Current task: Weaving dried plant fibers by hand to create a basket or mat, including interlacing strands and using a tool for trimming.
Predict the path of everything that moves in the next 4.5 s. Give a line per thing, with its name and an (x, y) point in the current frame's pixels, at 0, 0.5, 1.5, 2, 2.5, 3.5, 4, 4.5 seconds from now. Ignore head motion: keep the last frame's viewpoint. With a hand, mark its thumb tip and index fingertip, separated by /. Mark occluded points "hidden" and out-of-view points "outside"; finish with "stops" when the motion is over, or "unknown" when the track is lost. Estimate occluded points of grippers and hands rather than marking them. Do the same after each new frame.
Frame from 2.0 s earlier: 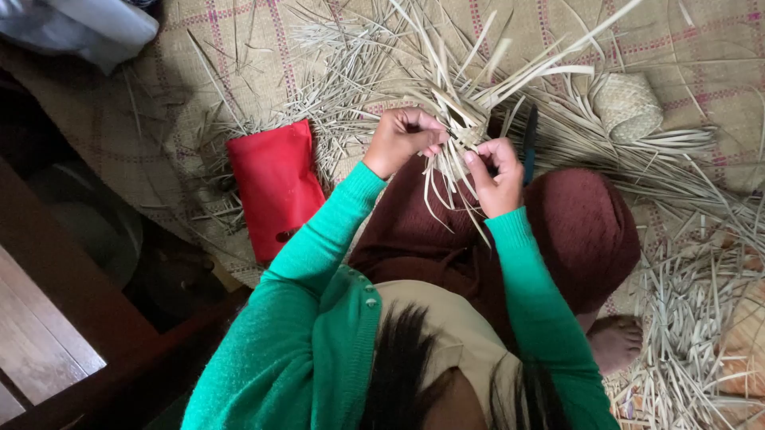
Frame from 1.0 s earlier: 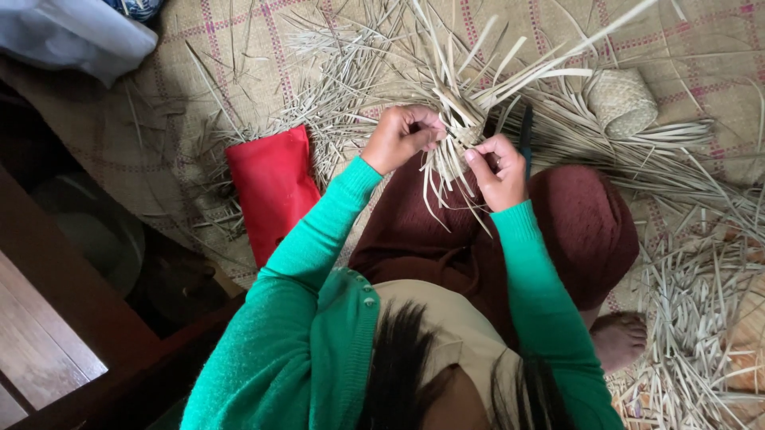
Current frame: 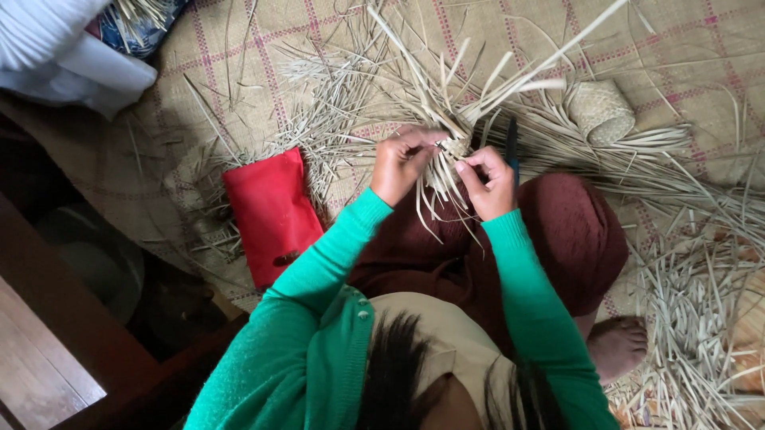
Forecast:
partly woven straw basket with loose strands: (453, 141) (448, 140) (434, 155) (438, 158) (441, 168) (478, 179) (464, 186) (458, 187)
small dark-handled awl: hidden hidden hidden hidden hidden (502, 187) (478, 189) (473, 184)
left hand: (441, 148)/(444, 142) (438, 146)/(424, 136) (415, 166)/(408, 156) (416, 164)/(411, 160) (420, 179)/(420, 160) (464, 189)/(470, 172) (456, 192)/(462, 161) (465, 193)/(468, 172)
right hand: (459, 164)/(466, 164) (458, 164)/(460, 158) (454, 175)/(437, 167) (512, 160)/(498, 145) (470, 168)/(464, 158) (484, 183)/(487, 179) (467, 191)/(468, 186) (470, 193)/(472, 187)

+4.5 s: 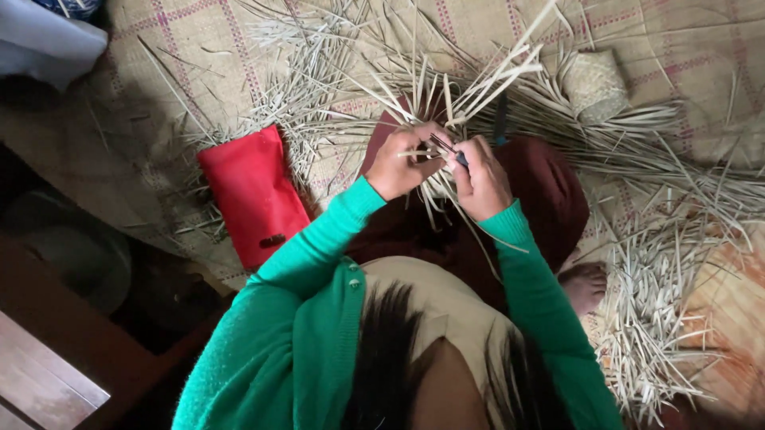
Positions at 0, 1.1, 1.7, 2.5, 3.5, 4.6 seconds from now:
partly woven straw basket with loose strands: (440, 158) (444, 163) (441, 163) (441, 161) (439, 164) (426, 165)
small dark-handled awl: (455, 154) (469, 154) (469, 161) (470, 160) (463, 171) (446, 181)
left hand: (447, 163)/(451, 141) (437, 162)/(442, 143) (432, 145)/(438, 139) (438, 130)/(439, 141) (422, 167)/(416, 142) (416, 168)/(408, 172)
right hand: (452, 163)/(454, 157) (460, 159)/(459, 146) (448, 169)/(456, 166) (455, 167)/(460, 165) (445, 178)/(455, 170) (427, 187)/(439, 180)

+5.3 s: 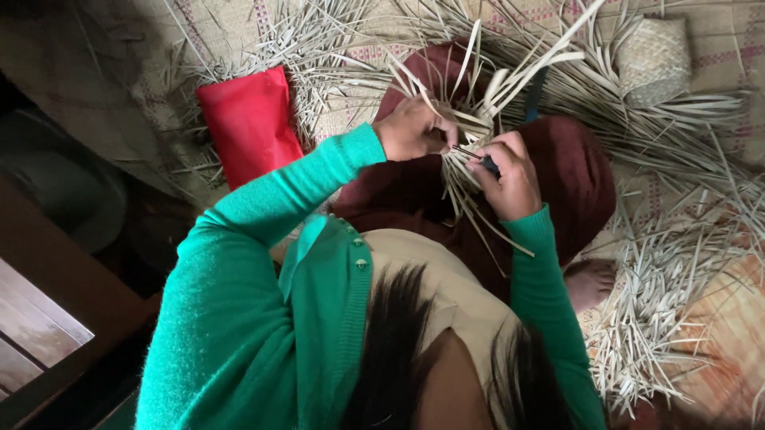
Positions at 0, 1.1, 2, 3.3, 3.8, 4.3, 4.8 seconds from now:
partly woven straw basket with loose strands: (466, 146) (477, 146) (486, 152) (486, 154) (482, 152) (476, 149) (475, 154)
small dark-handled awl: (486, 162) (501, 157) (510, 156) (532, 163) (504, 164) stops
left hand: (448, 154)/(451, 149) (460, 150)/(459, 139) (479, 153)/(478, 147) (467, 158)/(475, 144) (471, 153)/(468, 150) (458, 142)/(453, 147) (464, 140)/(464, 144)
right hand: (467, 166)/(476, 159) (483, 159)/(496, 155) (488, 151)/(498, 151) (508, 154)/(518, 157) (487, 165)/(497, 165) stops

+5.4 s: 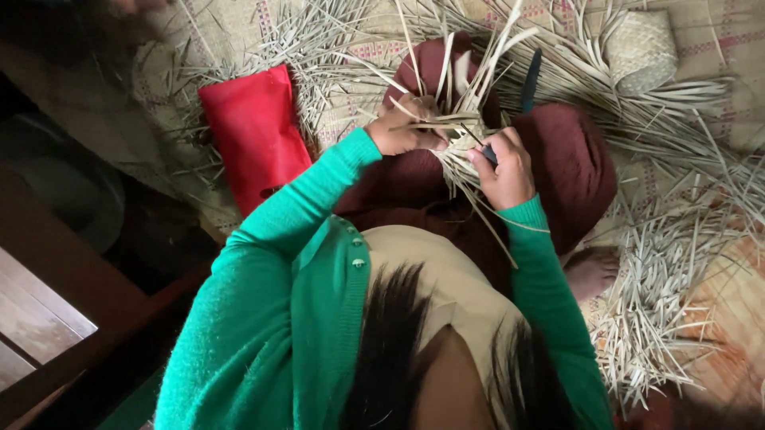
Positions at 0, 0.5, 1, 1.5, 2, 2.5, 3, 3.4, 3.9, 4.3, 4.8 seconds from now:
partly woven straw basket with loose strands: (461, 141) (471, 136) (479, 132) (451, 128) (447, 134) (451, 134) (450, 141) (453, 148) (470, 126) (464, 121) (454, 123)
small dark-handled awl: (485, 150) (488, 149) (504, 136) (478, 133) (484, 131) (490, 133) (494, 138) (490, 134) hidden hidden hidden
left hand: (444, 148)/(441, 137) (449, 132)/(445, 125) (458, 137)/(460, 130) (430, 116)/(433, 115) (431, 106)/(431, 111) (441, 126)/(447, 117) (442, 123)/(447, 115) (448, 136)/(448, 125) (463, 114)/(465, 106) (459, 117)/(463, 103) (454, 122)/(453, 109)
right hand: (467, 153)/(481, 148) (472, 151)/(482, 147) (484, 138)/(500, 138) (459, 137)/(468, 135) (468, 132)/(472, 137) (475, 129)/(473, 136) (476, 141)/(480, 144) (471, 133)/(473, 127) (491, 154)/(479, 115) (483, 151)/(467, 116) (466, 146)/(458, 106)

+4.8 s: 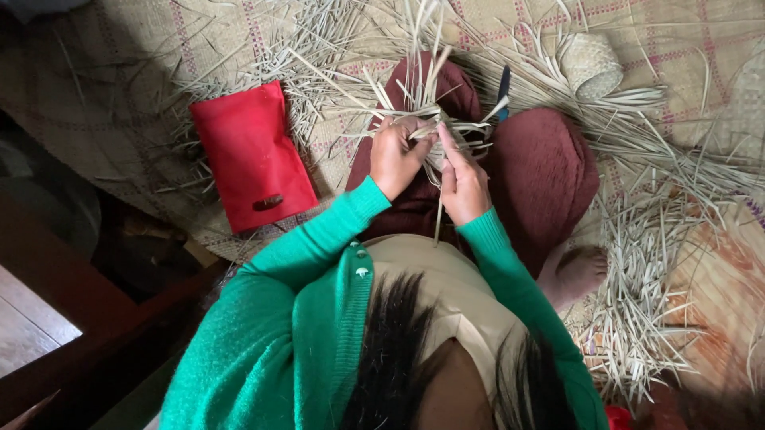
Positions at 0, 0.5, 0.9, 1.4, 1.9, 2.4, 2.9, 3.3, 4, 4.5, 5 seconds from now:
partly woven straw basket with loose strands: (434, 141) (429, 140) (429, 140) (424, 136) (422, 138) (434, 154) (433, 160) (432, 161) (429, 162) (438, 174) (434, 171)
small dark-handled awl: hidden hidden hidden hidden hidden (487, 138) (468, 142) (468, 144) (469, 149) (469, 162) hidden
left hand: (433, 140)/(432, 128) (428, 138)/(428, 125) (427, 126)/(431, 126) (415, 126)/(425, 127) (419, 130)/(422, 129) (421, 144)/(425, 136) (424, 149)/(426, 143) (425, 152)/(425, 143) (421, 147)/(421, 144) (439, 167)/(427, 156) (420, 157)/(412, 153)
right hand: (446, 161)/(437, 125) (442, 155)/(432, 125) (441, 147)/(430, 124) (439, 149)/(434, 123) (432, 155)/(425, 133) (466, 146)/(471, 144) (448, 163)/(451, 156) (451, 166)/(453, 161) (448, 161)/(448, 158) (443, 163)/(439, 160) (465, 172)/(450, 171)

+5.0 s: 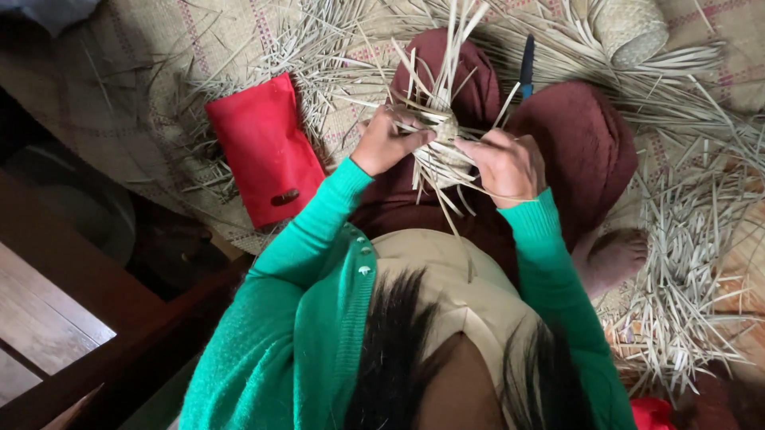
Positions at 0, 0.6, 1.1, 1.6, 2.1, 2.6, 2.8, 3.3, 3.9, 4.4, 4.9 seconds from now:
left hand: (428, 136)/(420, 133) (424, 145)/(422, 145) (424, 135)/(422, 137) (421, 137)/(424, 139) (413, 144)/(419, 148) (424, 139)/(427, 137) (429, 140)/(429, 135) (427, 141)/(424, 144) (425, 142)/(424, 144) (423, 143)/(423, 141) (432, 142)/(435, 119)
right hand: (474, 150)/(458, 150) (462, 149)/(449, 153) (462, 146)/(445, 148) (449, 143)/(443, 145) (451, 148)/(446, 148) (454, 139)/(450, 138) (454, 140)/(451, 137) (451, 144)/(450, 140) (448, 148)/(448, 144) stops

